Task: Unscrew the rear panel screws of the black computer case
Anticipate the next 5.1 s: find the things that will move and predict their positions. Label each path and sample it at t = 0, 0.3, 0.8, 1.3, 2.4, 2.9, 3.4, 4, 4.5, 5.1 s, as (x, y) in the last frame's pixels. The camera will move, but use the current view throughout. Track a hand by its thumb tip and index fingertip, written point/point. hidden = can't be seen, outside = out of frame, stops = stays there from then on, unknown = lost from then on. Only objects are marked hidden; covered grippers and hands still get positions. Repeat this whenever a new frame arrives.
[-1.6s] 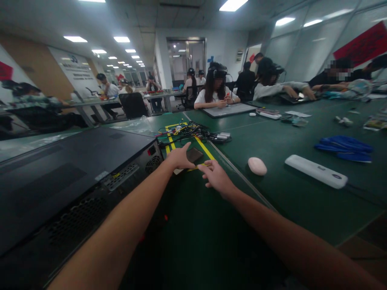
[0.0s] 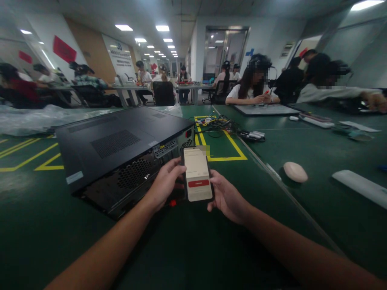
black smartphone: (197, 174) (197, 174) (195, 176) (195, 176) (198, 175) (207, 166) (226, 149) (230, 151) (227, 152) (227, 152)
left hand: (187, 167)/(188, 160) (189, 170)/(187, 158) (186, 166)/(184, 162) (186, 167)/(185, 162) (188, 171)/(188, 159) (214, 169)/(189, 142) (227, 161)/(218, 130) (227, 163)/(233, 136) (228, 133)/(240, 106) (182, 133)/(182, 123)
right hand: (207, 177)/(201, 174) (205, 182)/(202, 173) (204, 187)/(198, 174) (204, 183)/(199, 174) (206, 177)/(201, 172) (222, 163)/(206, 166) (241, 147)/(233, 150) (265, 137)/(260, 139) (216, 173)/(216, 162) (169, 213)/(169, 205)

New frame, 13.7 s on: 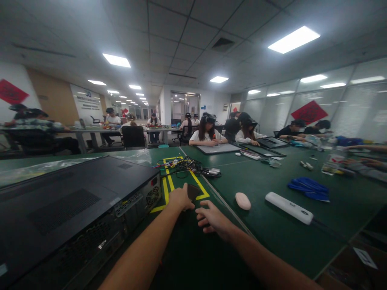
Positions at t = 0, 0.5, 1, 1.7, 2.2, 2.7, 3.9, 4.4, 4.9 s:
black smartphone: (190, 194) (171, 203) (168, 219) (166, 215) (153, 224) (151, 225) (149, 224) stops
left hand: (192, 208)/(185, 183) (179, 215)/(170, 200) (149, 221)/(146, 208) (136, 207)/(139, 206) (141, 215)/(147, 216) unknown
right hand: (196, 209)/(199, 205) (180, 202)/(169, 207) (180, 209)/(162, 217) (177, 209)/(161, 217) (159, 220)/(153, 221) (158, 225)/(153, 221) (159, 222)/(149, 221) (155, 231)/(151, 217) (154, 232)/(150, 218)

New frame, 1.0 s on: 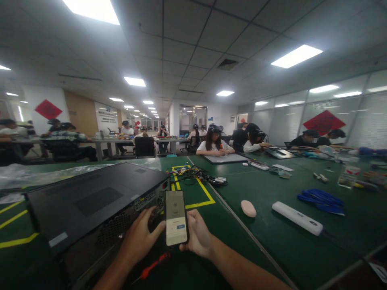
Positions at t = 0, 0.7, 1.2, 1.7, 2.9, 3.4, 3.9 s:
black smartphone: (176, 217) (175, 214) (163, 220) (162, 221) (160, 220) stops
left hand: (160, 218)/(157, 207) (149, 205)/(151, 206) (154, 211)/(158, 215) unknown
right hand: (187, 210)/(171, 216) (184, 210)/(170, 216) (169, 218)/(163, 219) (167, 221)/(164, 219) (169, 219)/(160, 218) (166, 224)/(162, 214) (165, 225)/(162, 214)

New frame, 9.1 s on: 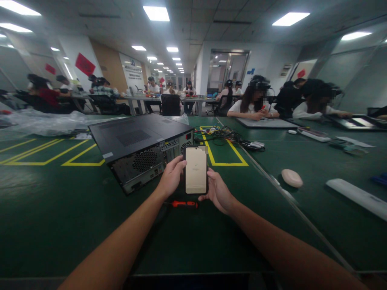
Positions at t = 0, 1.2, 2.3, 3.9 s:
black smartphone: (196, 170) (196, 170) (203, 166) (229, 157)
right hand: (205, 170)/(197, 167) (205, 170)/(197, 167) (217, 163)/(201, 161) (222, 196)/(218, 187)

